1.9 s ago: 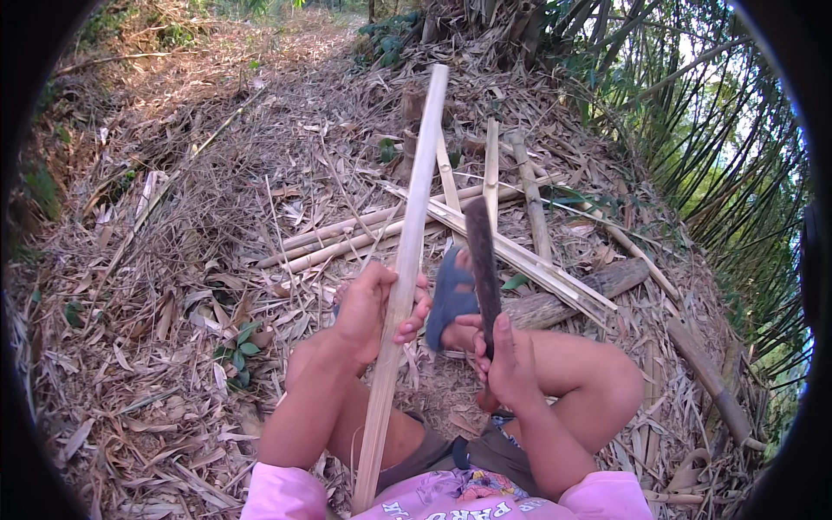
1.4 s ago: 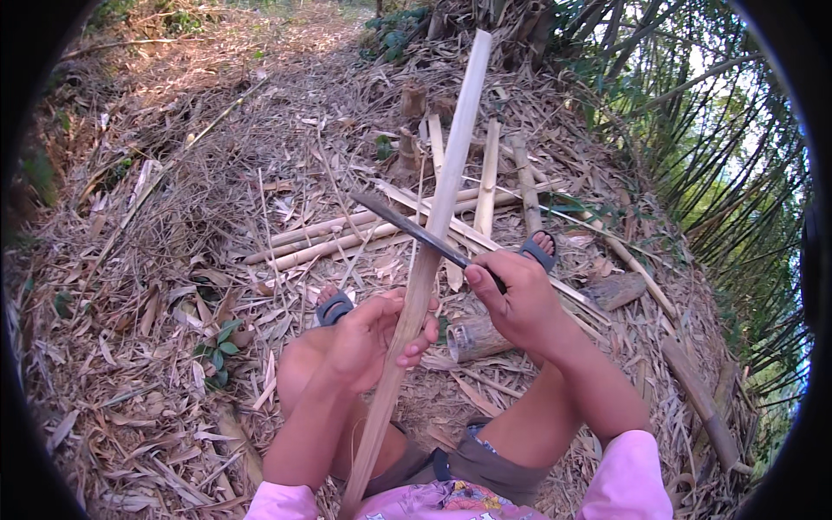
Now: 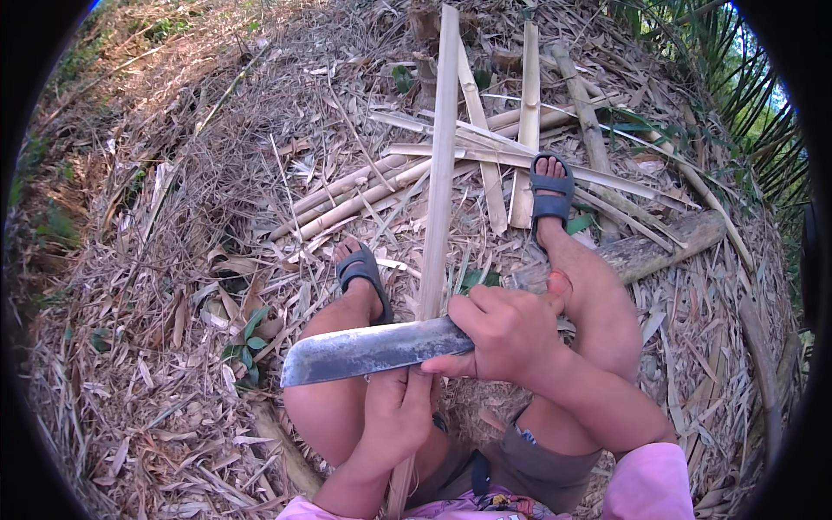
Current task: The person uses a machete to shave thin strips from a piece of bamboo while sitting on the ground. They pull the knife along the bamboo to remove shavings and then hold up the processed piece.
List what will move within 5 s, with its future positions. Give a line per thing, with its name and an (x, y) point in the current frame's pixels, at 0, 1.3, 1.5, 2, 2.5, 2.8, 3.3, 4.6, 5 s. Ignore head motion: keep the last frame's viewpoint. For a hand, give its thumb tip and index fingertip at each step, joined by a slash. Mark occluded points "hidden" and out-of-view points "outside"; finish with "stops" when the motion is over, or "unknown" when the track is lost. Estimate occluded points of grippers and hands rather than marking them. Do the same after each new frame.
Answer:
long flat bamboo strip: (434, 260) (400, 233) (407, 242) (411, 244) (419, 240) (423, 239) (434, 233) (427, 248) (422, 279)
machete with wooden handle: (410, 343) (393, 327) (396, 338) (396, 352) (403, 345) (407, 327) (412, 341) (412, 362) (459, 218)
left hand: (428, 354)/(438, 363) (401, 344)/(410, 346) (407, 349)/(422, 358) (406, 355)/(419, 367) (414, 354)/(433, 363) (416, 351)/(435, 365) (429, 352)/(441, 358) (417, 368)/(427, 378) (419, 364)/(439, 376)
right hand: (422, 365)/(472, 322) (406, 349)/(453, 298) (413, 361)/(461, 315) (411, 371)/(465, 323) (418, 364)/(468, 320) (423, 345)/(478, 305) (432, 346)/(483, 302) (422, 377)/(474, 336) (479, 268)/(529, 259)

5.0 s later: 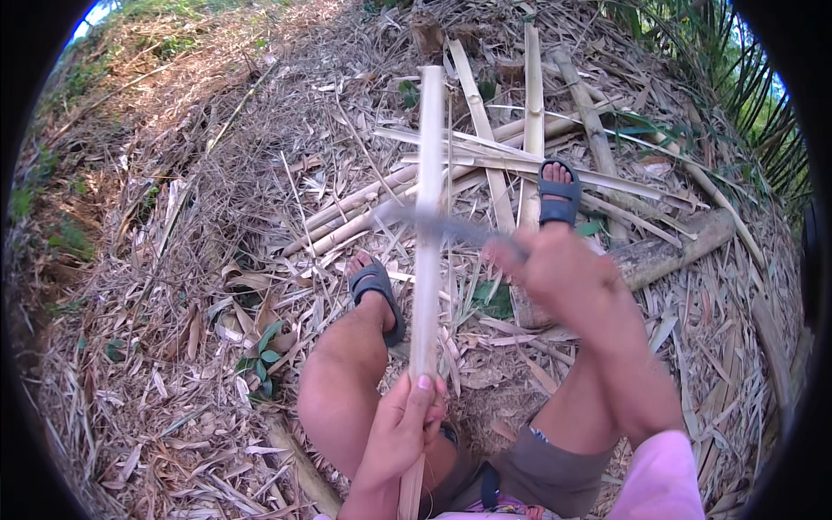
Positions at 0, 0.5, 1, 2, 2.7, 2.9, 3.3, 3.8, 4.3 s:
long flat bamboo strip: (426, 292) (429, 287) (449, 289) (484, 310) (469, 311) (458, 310) (455, 321) (451, 316) (454, 312)
machete with wooden handle: (462, 231) (416, 367) (440, 337) (519, 254) (437, 360) (420, 387) (426, 401) (428, 384) (453, 362)
left hand: (424, 376)/(444, 387) (427, 376)/(443, 390) (440, 389)/(454, 402) (446, 383)/(482, 392) (430, 378)/(463, 382) (416, 387)/(449, 387) (421, 412)/(457, 423) (426, 403)/(454, 419) (437, 380)/(457, 416)
right hand: (482, 281)/(533, 270) (427, 385)/(475, 341) (449, 349)/(496, 319) (487, 310)/(488, 332) (462, 406)/(481, 369) (427, 421)/(476, 378) (436, 425)/(501, 394) (437, 406)/(509, 381) (461, 381)/(525, 351)

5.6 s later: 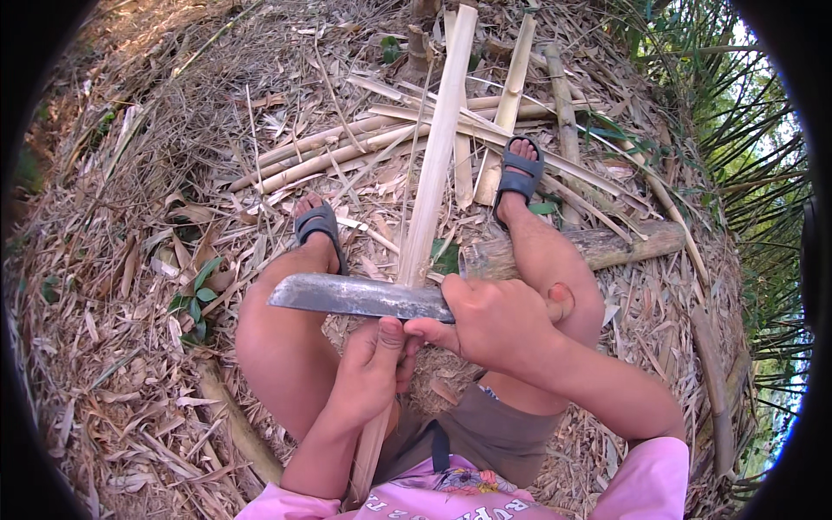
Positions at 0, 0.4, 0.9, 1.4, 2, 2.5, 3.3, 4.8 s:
long flat bamboo strip: (417, 250) (407, 247) (409, 244) (407, 242) (423, 245) (433, 251) (432, 253) (327, 209)
machete with wooden handle: (397, 300) (387, 288) (393, 288) (385, 303) (393, 312) (454, 236) (408, 315) (474, 369)
left hand: (388, 313)/(412, 352) (383, 298)/(409, 339) (387, 300)/(414, 340) (390, 315)/(411, 340) (414, 326)/(417, 347) (419, 315)/(443, 317) (412, 334)/(427, 344) (303, 203)/(369, 207)
right hand: (410, 331)/(472, 310) (403, 316)/(465, 297) (408, 316)/(472, 293) (404, 328)/(465, 304) (408, 332)/(468, 296) (481, 258)/(520, 243) (419, 340)/(479, 304) (455, 403)/(442, 396)

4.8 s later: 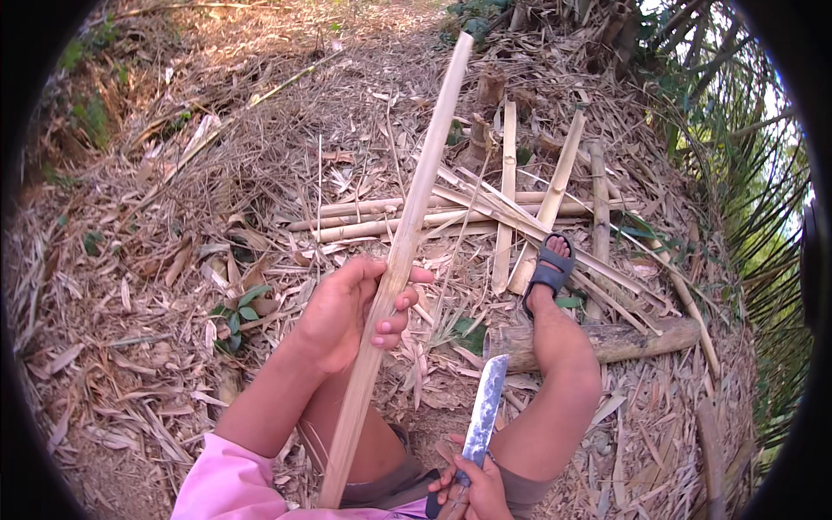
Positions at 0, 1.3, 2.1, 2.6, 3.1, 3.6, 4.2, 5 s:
long flat bamboo strip: (397, 270) (435, 214) (447, 241) (467, 265) (450, 251) (451, 263) (453, 252) (406, 259)
machete with wooden handle: (481, 429) (409, 253) (417, 299) (573, 158) (424, 290) (442, 298) (445, 276) (570, 174)
left hand: (380, 261)/(428, 276) (418, 254)/(434, 267) (426, 302)/(435, 315) (430, 335)/(440, 349) (430, 314)/(439, 331) (424, 323)/(433, 338) (424, 324)/(440, 333) (376, 367)/(392, 373)
right hand: (458, 455)/(447, 449) (437, 288)/(472, 266) (439, 317)/(492, 299) (583, 198)/(584, 226) (442, 313)/(492, 302) (464, 310)/(505, 290) (472, 299)/(507, 301) (573, 240)/(568, 253)

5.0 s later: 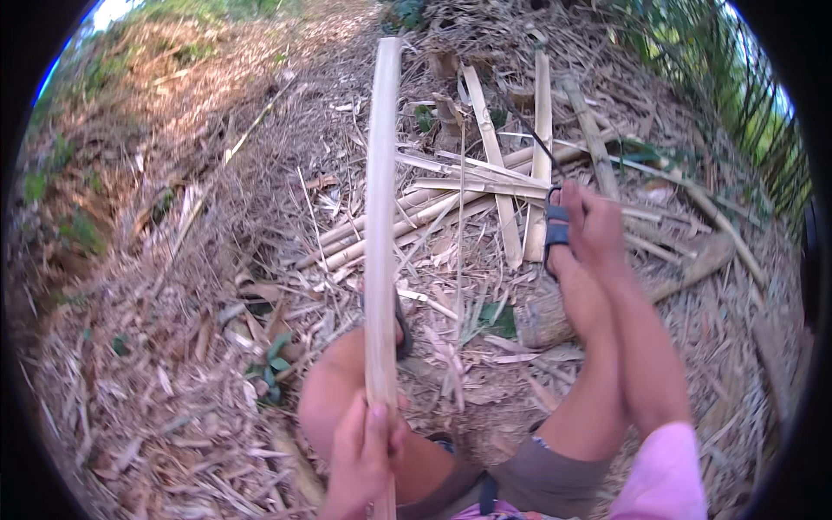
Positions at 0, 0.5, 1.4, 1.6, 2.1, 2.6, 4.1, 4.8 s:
long flat bamboo strip: (380, 286) (453, 295) (493, 325) (491, 329) (471, 324) (445, 366) (529, 360) (528, 368)
machete with wooden handle: (530, 130) (433, 368) hidden hidden (432, 358) (502, 323) (487, 340) (491, 344)
left hand: (379, 402)/(400, 401) (443, 380)/(463, 389) (455, 463)/(465, 473) (475, 397)/(495, 406) (455, 392)/(470, 398) outside (358, 325)/(469, 340) (391, 415)/(446, 411)
right hand: (557, 202)/(559, 216) (462, 395)/(501, 351) (644, 198)/(652, 233) (605, 290)/(608, 304) (455, 397)/(469, 390) (454, 354)/(462, 371) (521, 406)/(514, 392) (516, 399)/(519, 392)

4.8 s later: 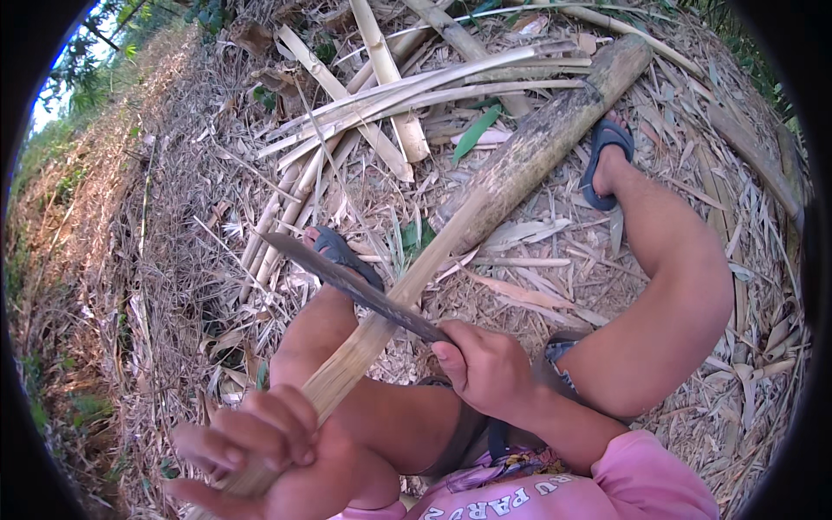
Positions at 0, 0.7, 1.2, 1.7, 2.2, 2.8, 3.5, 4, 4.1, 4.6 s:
long flat bamboo strip: (354, 357) (344, 366) (356, 364) (354, 351) (363, 350) (377, 335) (404, 349) (403, 329) (406, 331) (407, 322)
machete with wooden handle: (377, 302) (356, 332) (365, 331) (389, 295) (477, 227) (428, 265) (440, 232) (393, 216) (404, 219) (411, 279)
left hand: (182, 486)/(237, 465) (137, 465)/(211, 443) (152, 452)/(222, 438) (159, 438)/(230, 420) (159, 448)/(229, 426) (166, 440)/(227, 433) outside outside outside/(328, 479) (263, 445)/(350, 436)
right hand: (436, 347)/(444, 332) (431, 356)/(444, 340) (442, 346)/(454, 333) (453, 322)/(469, 320) (491, 279)/(494, 289) (470, 300)/(480, 303) (449, 318)/(461, 276) (411, 284)/(425, 269) (415, 287)/(430, 273) (450, 343)/(464, 288)

